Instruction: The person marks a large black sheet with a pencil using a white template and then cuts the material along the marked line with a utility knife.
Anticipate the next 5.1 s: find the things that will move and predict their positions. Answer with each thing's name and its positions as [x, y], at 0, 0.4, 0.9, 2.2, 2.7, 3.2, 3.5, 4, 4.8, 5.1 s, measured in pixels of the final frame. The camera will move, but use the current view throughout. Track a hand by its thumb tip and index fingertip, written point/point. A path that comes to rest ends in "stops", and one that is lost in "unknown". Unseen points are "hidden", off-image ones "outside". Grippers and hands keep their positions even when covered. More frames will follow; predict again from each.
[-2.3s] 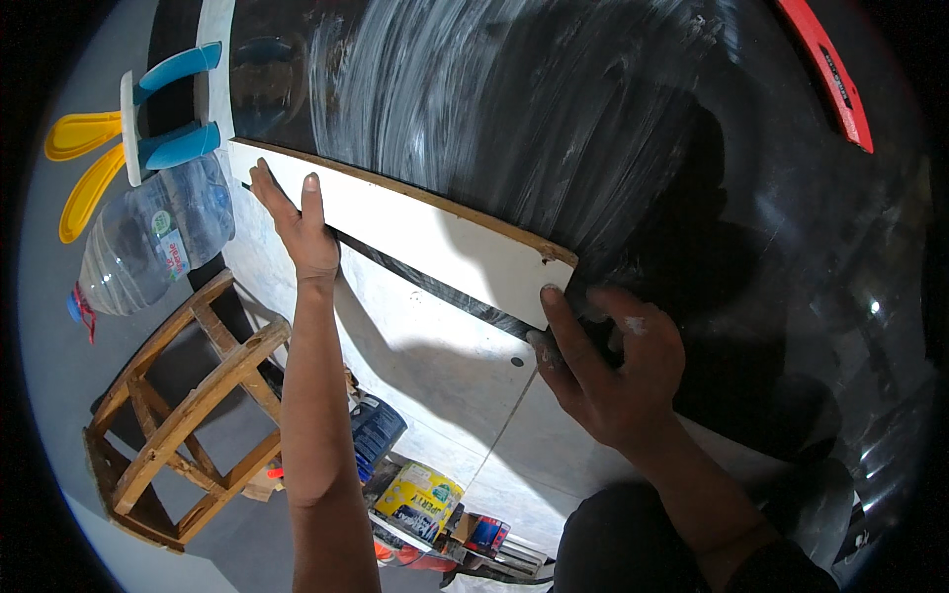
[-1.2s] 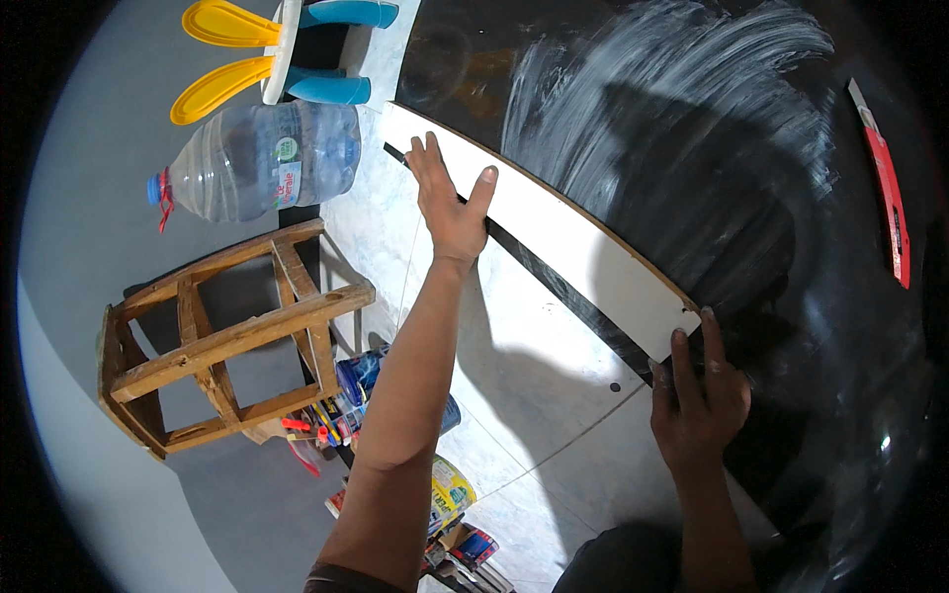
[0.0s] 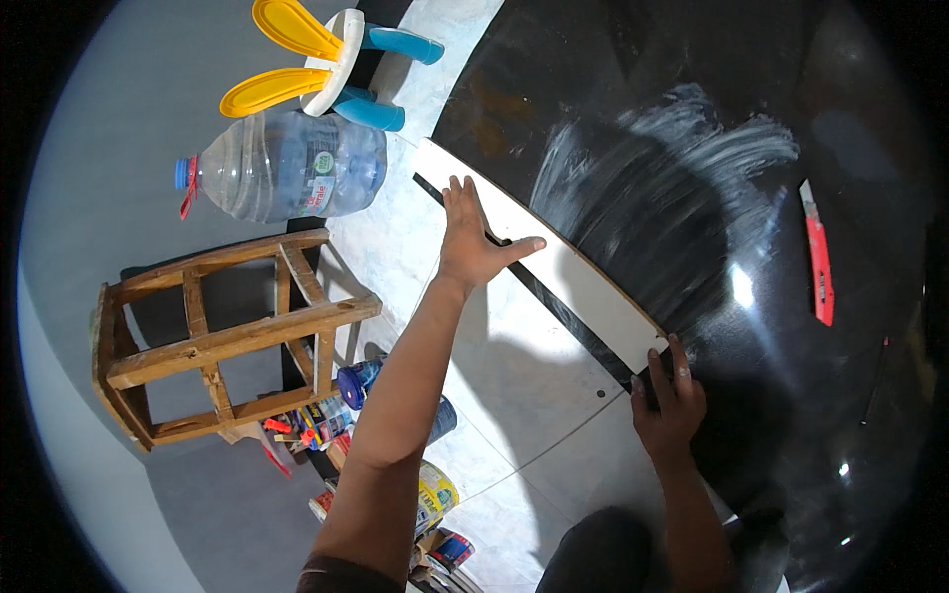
white wooden template board: [546, 252] [526, 250] [516, 241] stops
red utility knife: [817, 252] [809, 243] [487, 159] hidden hidden hidden hidden [512, 202] [553, 239] [579, 258]
left hand: [534, 248]/[455, 184] [540, 257]/[466, 181] [546, 254]/[463, 182] [551, 261]/[467, 183] unknown
right hand: [635, 382]/[651, 350] [812, 257]/[844, 232] [483, 166]/[481, 140] [448, 171]/[449, 156] [464, 183]/[457, 159] [479, 195]/[475, 172] [495, 213]/[486, 179] [509, 226]/[496, 187] [546, 263]/[534, 217] [573, 283]/[555, 233]

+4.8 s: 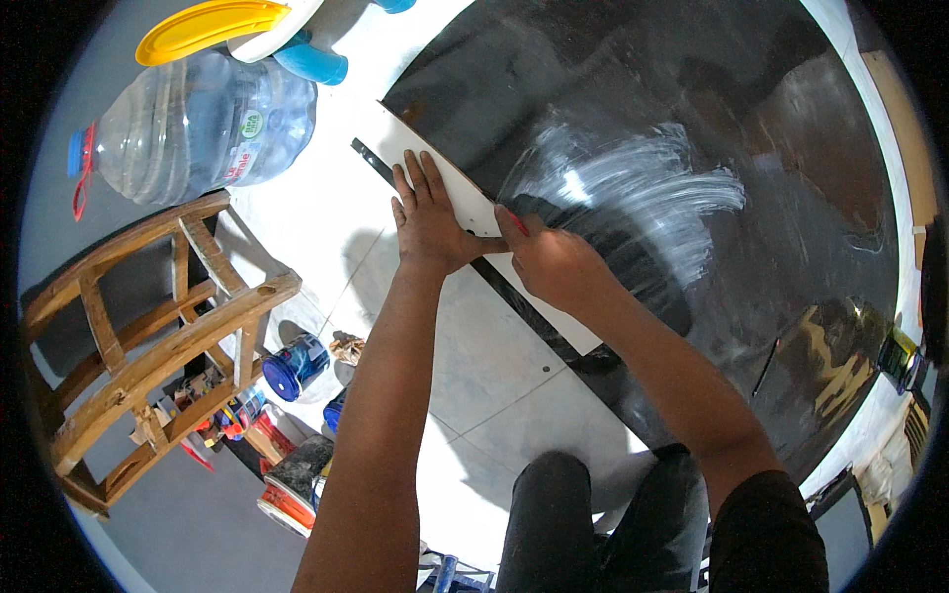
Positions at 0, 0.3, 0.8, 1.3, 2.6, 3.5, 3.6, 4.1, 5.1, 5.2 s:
white wooden template board: [482, 227] [479, 227] [481, 229] [482, 231] [486, 244] stops
red utility knife: [517, 225] [541, 248] [562, 271] [589, 299] [627, 352] [623, 348] [624, 349] [623, 349] [629, 360] [633, 360]
right hand: [517, 255]/[509, 207] [541, 276]/[529, 226] [563, 296]/[552, 248] [585, 325]/[573, 274] [627, 382]/[621, 335] [627, 371]/[620, 333] [625, 367]/[619, 332] [625, 368]/[620, 335] [630, 387]/[627, 349] [632, 381]/[631, 345]

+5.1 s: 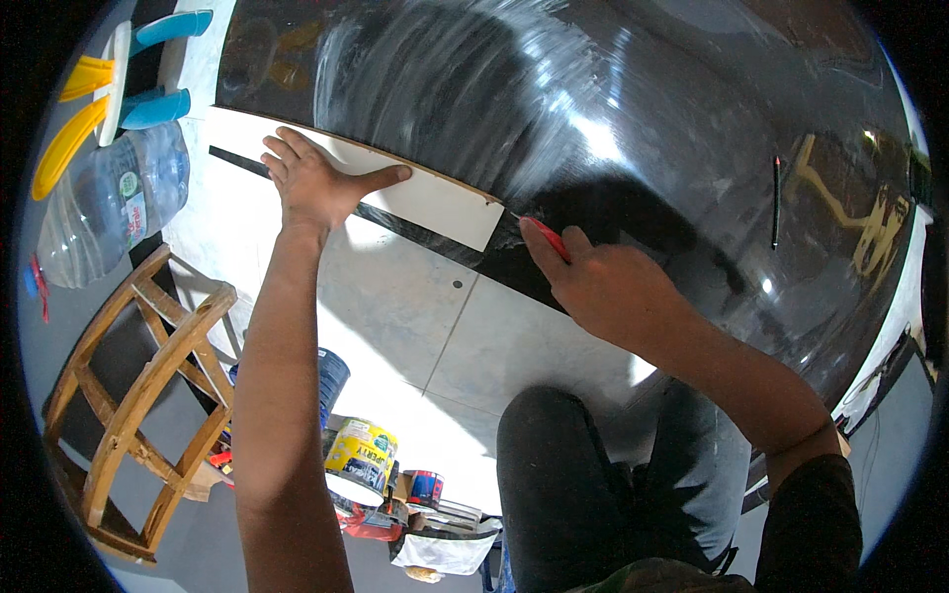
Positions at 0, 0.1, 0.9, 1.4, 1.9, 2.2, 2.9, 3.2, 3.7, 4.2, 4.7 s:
white wooden template board: [350, 168] [350, 170] [430, 216] [571, 264] [592, 282] [620, 292] [625, 305] [630, 301] [628, 297] [623, 296] hidden
red utility knife: [552, 239] [553, 236] [548, 216] [541, 215] [537, 215] [537, 215] [536, 213] hidden hidden hidden hidden
left hand: [398, 181]/[283, 136] [395, 182]/[281, 137] [509, 230]/[375, 174] [665, 322]/[576, 255] [610, 281]/[489, 226] [643, 304]/[543, 245] [637, 320]/[558, 243] [627, 319]/[555, 252] [621, 311]/[547, 249] [614, 308]/[546, 252] unknown
right hand: [569, 276]/[541, 225] [564, 268]/[539, 217] [567, 255]/[558, 217] [575, 253]/[540, 203] [575, 246]/[536, 205] [570, 256]/[538, 208] [550, 256]/[532, 214] [533, 251]/[514, 213] [623, 265]/[610, 224] [650, 258]/[643, 228] [642, 247]/[635, 223]

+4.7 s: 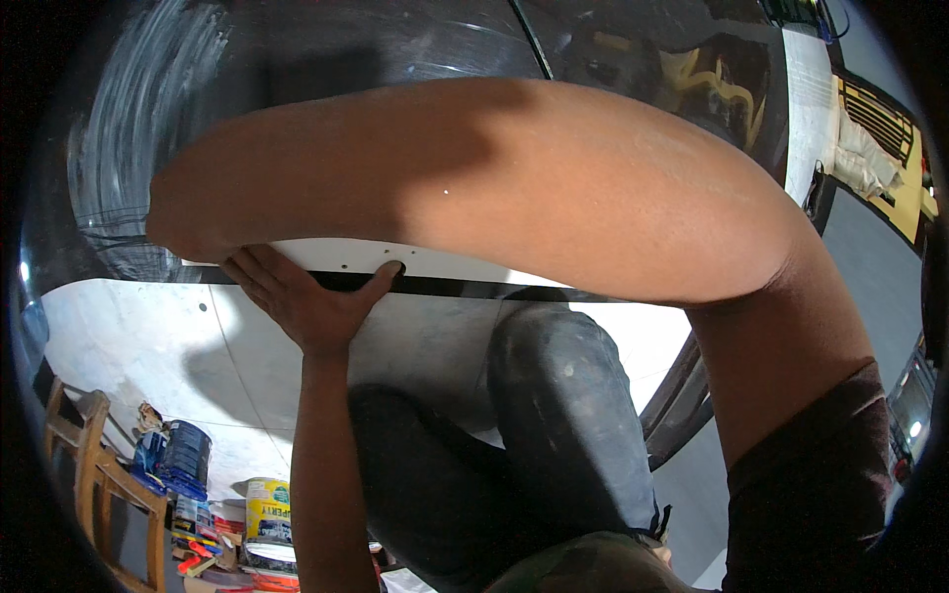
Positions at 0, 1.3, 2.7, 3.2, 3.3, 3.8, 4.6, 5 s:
white wooden template board: hidden [373, 245] [378, 237] [373, 244] [369, 247] [387, 233] [385, 243] [388, 243]
right hand: [353, 175]/[345, 155] [212, 223]/[219, 213] [216, 226]/[222, 218] [220, 232]/[217, 229] [217, 235]/[218, 231] [229, 227]/[228, 217] [218, 232]/[222, 223] [218, 233]/[220, 224]

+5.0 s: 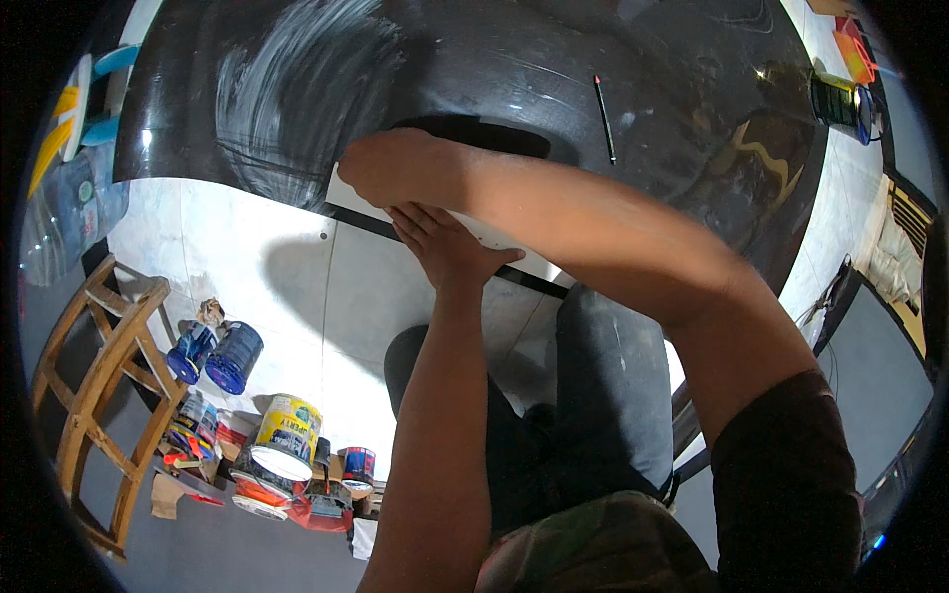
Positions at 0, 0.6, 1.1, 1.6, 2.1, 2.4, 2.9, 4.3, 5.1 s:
red utility knife: hidden hidden [363, 165] [374, 175] [379, 178] [401, 185] [440, 197] [520, 230] [553, 246]
left hand: [513, 250]/[414, 189] [519, 245]/[428, 191] [517, 233]/[442, 188] [510, 229]/[446, 190] [513, 237]/[454, 193] [511, 232]/[449, 188] [495, 233]/[429, 195] [509, 239]/[404, 195] [511, 247]/[404, 197]
right hand: [370, 188]/[369, 183] [378, 185]/[375, 184] [381, 185]/[379, 177] [389, 189]/[366, 163] [394, 201]/[371, 166] [405, 208]/[397, 173] [453, 231]/[425, 188] [530, 252]/[508, 219] [569, 268]/[539, 233]

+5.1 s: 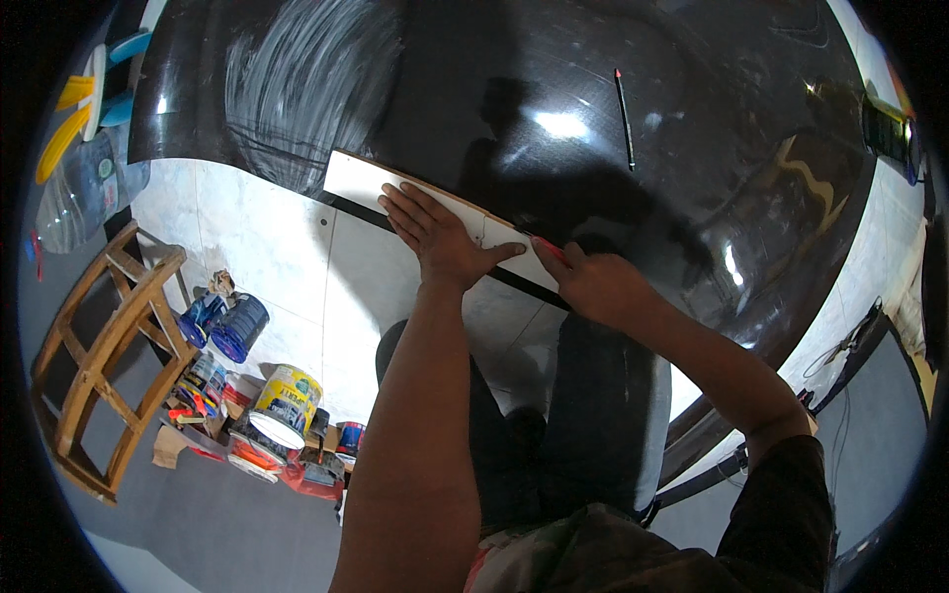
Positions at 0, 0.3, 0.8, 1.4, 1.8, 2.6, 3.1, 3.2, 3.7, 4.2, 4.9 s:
red utility knife: [556, 252] [560, 254] [635, 177] [660, 180] [655, 180] [486, 208] [526, 204] [654, 220] [631, 238] [495, 207] hidden
left hand: [514, 248]/[404, 187] [518, 244]/[406, 186] [512, 246]/[402, 188] [503, 238]/[399, 185] [494, 239]/[393, 187] [477, 229]/[392, 176] [493, 232]/[393, 176] [497, 233]/[394, 181] [507, 238]/[401, 181] [509, 233]/[401, 181] [496, 236]/[463, 184]
right hand: [571, 278]/[543, 237] [574, 280]/[546, 239] [634, 218]/[647, 166] [656, 199]/[672, 173] [651, 200]/[669, 174] [500, 245]/[507, 187] [531, 234]/[547, 188] [634, 235]/[638, 212] [647, 272]/[644, 225] [515, 243]/[494, 195] [383, 189]/[362, 150]

